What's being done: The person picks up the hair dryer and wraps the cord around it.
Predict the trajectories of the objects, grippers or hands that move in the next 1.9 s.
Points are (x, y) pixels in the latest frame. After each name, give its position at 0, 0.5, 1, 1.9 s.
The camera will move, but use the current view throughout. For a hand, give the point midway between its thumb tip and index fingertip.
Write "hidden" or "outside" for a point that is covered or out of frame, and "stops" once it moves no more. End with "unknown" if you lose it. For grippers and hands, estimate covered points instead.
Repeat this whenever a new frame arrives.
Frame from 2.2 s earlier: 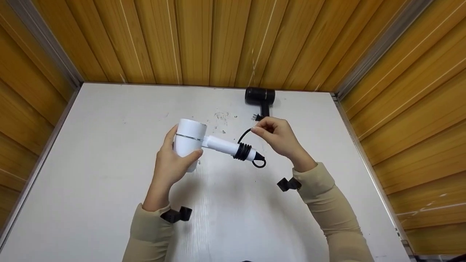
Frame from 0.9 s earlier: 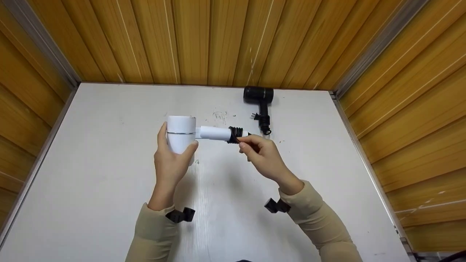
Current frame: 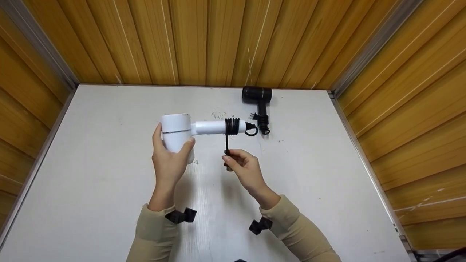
white hair dryer with black cord: (195, 128) (199, 131) (205, 136) hidden
left hand: (180, 134) (184, 135) (193, 139) unknown
right hand: (228, 158) (229, 151) (233, 147) unknown

